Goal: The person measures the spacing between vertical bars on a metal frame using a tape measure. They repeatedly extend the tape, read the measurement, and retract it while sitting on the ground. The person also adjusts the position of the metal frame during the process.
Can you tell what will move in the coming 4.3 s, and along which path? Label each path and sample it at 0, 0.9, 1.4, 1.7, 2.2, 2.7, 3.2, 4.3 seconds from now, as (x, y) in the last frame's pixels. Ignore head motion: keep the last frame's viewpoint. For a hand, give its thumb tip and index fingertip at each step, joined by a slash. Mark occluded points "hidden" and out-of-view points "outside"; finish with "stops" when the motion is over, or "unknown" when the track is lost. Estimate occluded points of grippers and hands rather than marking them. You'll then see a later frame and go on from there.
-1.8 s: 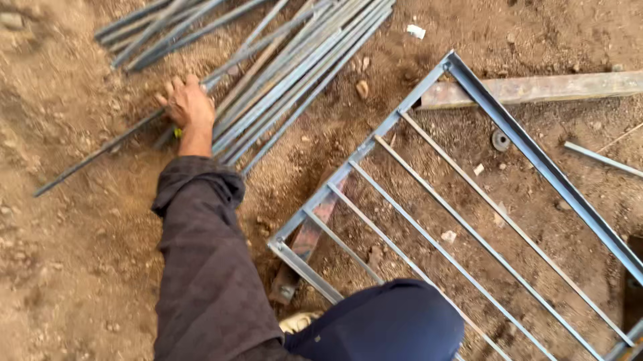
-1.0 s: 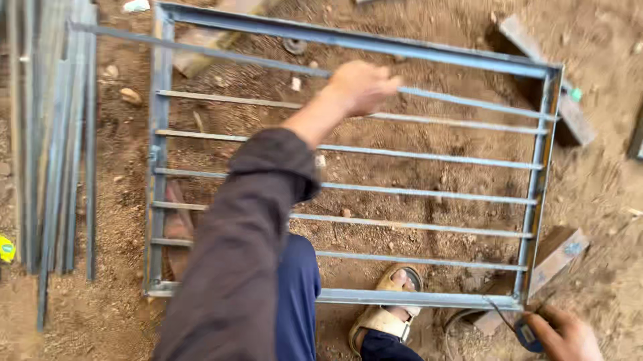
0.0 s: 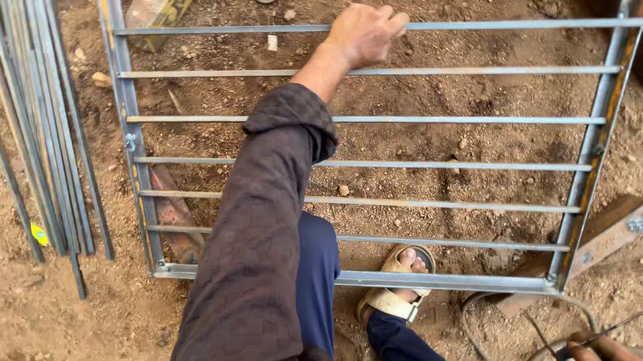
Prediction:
blue tape measure: (565, 317) (592, 242) (576, 193) (575, 192) (576, 189) (575, 188) (589, 156) outside
left hand: (394, 33)/(388, 28) (390, 28)/(380, 28) (388, 29)/(375, 29) (389, 29)/(378, 28) (384, 30)/(376, 29) (381, 28)/(374, 30) (382, 32)/(376, 29) (381, 19)/(368, 20)

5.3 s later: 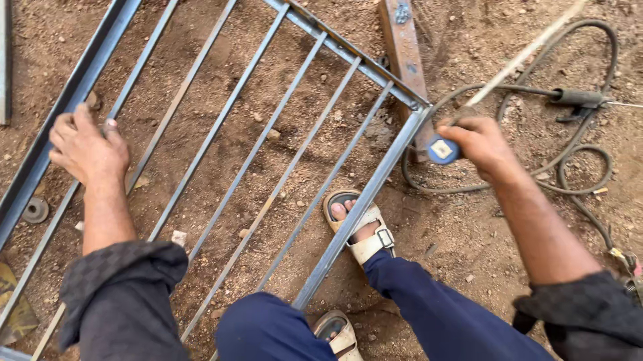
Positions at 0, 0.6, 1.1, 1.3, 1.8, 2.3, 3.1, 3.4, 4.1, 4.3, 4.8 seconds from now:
thin square steel bar: (95, 148) (152, 92) stops
blue tape measure: (443, 150) (430, 141) (307, 51) (318, 49) (312, 44) (312, 42) (312, 41) (314, 42) (312, 44) (313, 44) (323, 75)
left hand: (111, 123)/(95, 112) (341, 170)/(326, 153) (320, 196)/(314, 185) (322, 195)/(316, 183) (322, 193)/(315, 184) (323, 194)/(316, 183) (322, 197)/(315, 184) (320, 197)/(314, 185) (321, 199)/(314, 185) (324, 195)/(317, 184) (321, 189)/(307, 179)
right hand: (444, 133)/(441, 130) (434, 123)/(428, 125) (328, 44)/(313, 51) (336, 44)/(322, 51) (330, 40)/(318, 47) (332, 39)/(320, 44) (333, 39)/(320, 45) (334, 38)/(322, 43) (332, 40)/(321, 45) (333, 40)/(321, 46) (341, 57)/(330, 63)

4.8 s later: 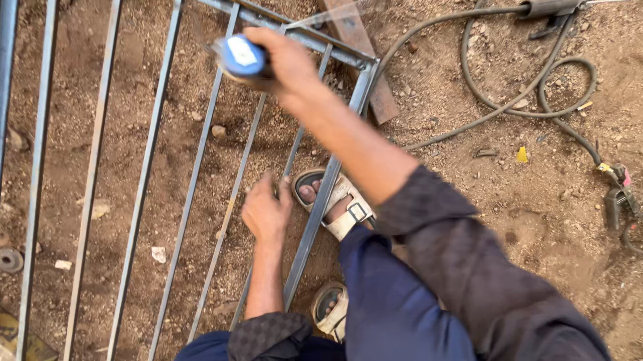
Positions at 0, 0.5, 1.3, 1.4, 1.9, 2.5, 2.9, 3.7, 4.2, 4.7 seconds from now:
blue tape measure: (242, 57) (408, 83) (397, 84) (398, 85) (398, 85) (401, 80) (364, 68) stops
left hand: (280, 177)/(264, 170) (238, 160)/(240, 155) (242, 159)/(245, 158) (242, 159)/(244, 159) (242, 160)/(246, 160) (234, 158)/(234, 155) (202, 147)/(195, 142) (209, 151)/(207, 147) stops
right hand: (254, 32)/(247, 40) (396, 91)/(414, 86) (392, 92)/(401, 85) (391, 92)/(401, 86) (390, 94)/(400, 87) (381, 89)/(401, 81) (352, 77)/(369, 70) (355, 76)/(372, 68) stops

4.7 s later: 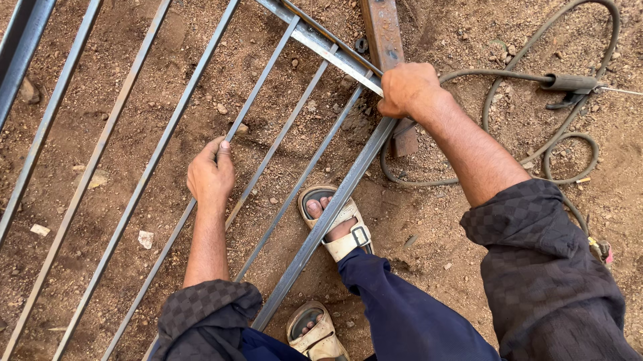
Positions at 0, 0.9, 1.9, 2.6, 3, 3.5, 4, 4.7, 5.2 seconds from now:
blue tape measure: (399, 98) (401, 100) (366, 71) (365, 73) (365, 74) (366, 75) (360, 68) (326, 51) (328, 49)
left hand: (225, 145)/(225, 141) (225, 144)/(225, 140) (182, 118)/(182, 115) (181, 119)/(183, 118) (182, 121)/(183, 119) (181, 121)/(184, 120) (180, 119)/(180, 120) (123, 90)/(131, 112) (125, 89)/(137, 108)
right hand: (387, 103)/(405, 99) (386, 103)/(404, 100) (350, 71)/(369, 64) (347, 78)/(370, 70) (347, 80)/(370, 71) (346, 81)/(371, 71) (343, 74)/(365, 67) (307, 47)/(327, 41) (308, 51)/(329, 42)

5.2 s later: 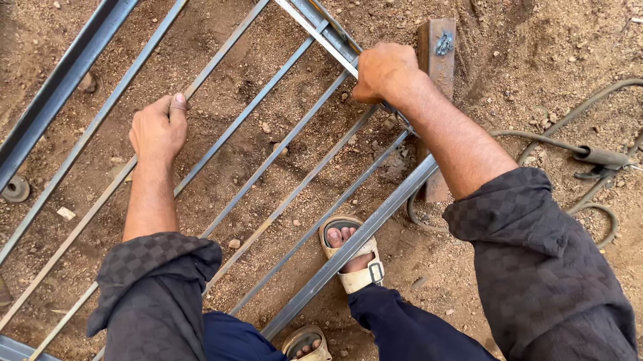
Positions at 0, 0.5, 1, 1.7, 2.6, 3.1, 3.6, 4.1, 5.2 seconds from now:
thin square steel bar: (97, 120) (97, 120) (97, 120) (97, 120) (111, 111) (114, 108) (118, 108) (120, 109) (126, 108)
blue tape measure: (381, 89) (380, 92) (385, 95) (386, 96) (362, 67) (358, 58) stops
left hand: (178, 95)/(185, 113) (179, 96)/(187, 111) (182, 99)/(190, 116) (184, 100)/(191, 115) (132, 76)/(124, 69) (140, 70)/(143, 82) (143, 75)/(146, 86) (146, 75)/(149, 94) (151, 77)/(151, 94)
right hand: (361, 88)/(383, 83) (356, 92)/(381, 85) (363, 92)/(386, 87) (364, 93)/(389, 87) (336, 63)/(352, 53) (335, 49)/(357, 50) (333, 57)/(357, 51) stops

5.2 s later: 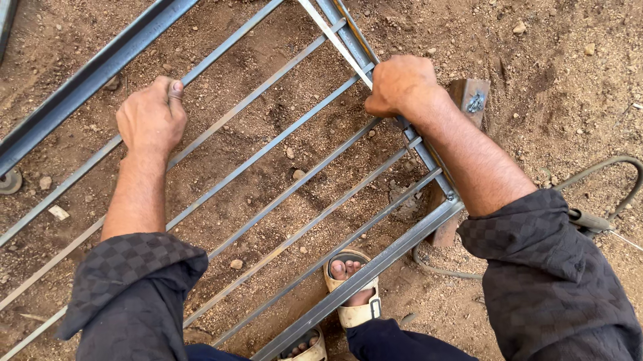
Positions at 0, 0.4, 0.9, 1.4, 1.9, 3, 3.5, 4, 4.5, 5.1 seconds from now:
thin square steel bar: (148, 113) (142, 113) (141, 112) (138, 111) (136, 134) outside stops
blue tape measure: (396, 104) (388, 85) (378, 75) (384, 79) (525, 240) hidden hidden hidden (303, 119) (371, 108)
left hand: (180, 86)/(175, 102) (182, 86)/(177, 102) (187, 90)/(182, 103) (187, 87)/(180, 102) (183, 82)/(177, 97) (552, 319)/(571, 296) outside (519, 345)/(513, 332) (328, 249)/(317, 224) (351, 243)/(347, 228)
right hand: (371, 100)/(399, 100) (365, 74)/(387, 76) (356, 55)/(375, 61) (364, 62)/(385, 67) (512, 214)/(519, 226) (533, 311)/(533, 308) (516, 316)/(512, 312) (555, 314)/(543, 302) (342, 110)/(324, 112) (392, 113)/(379, 111)

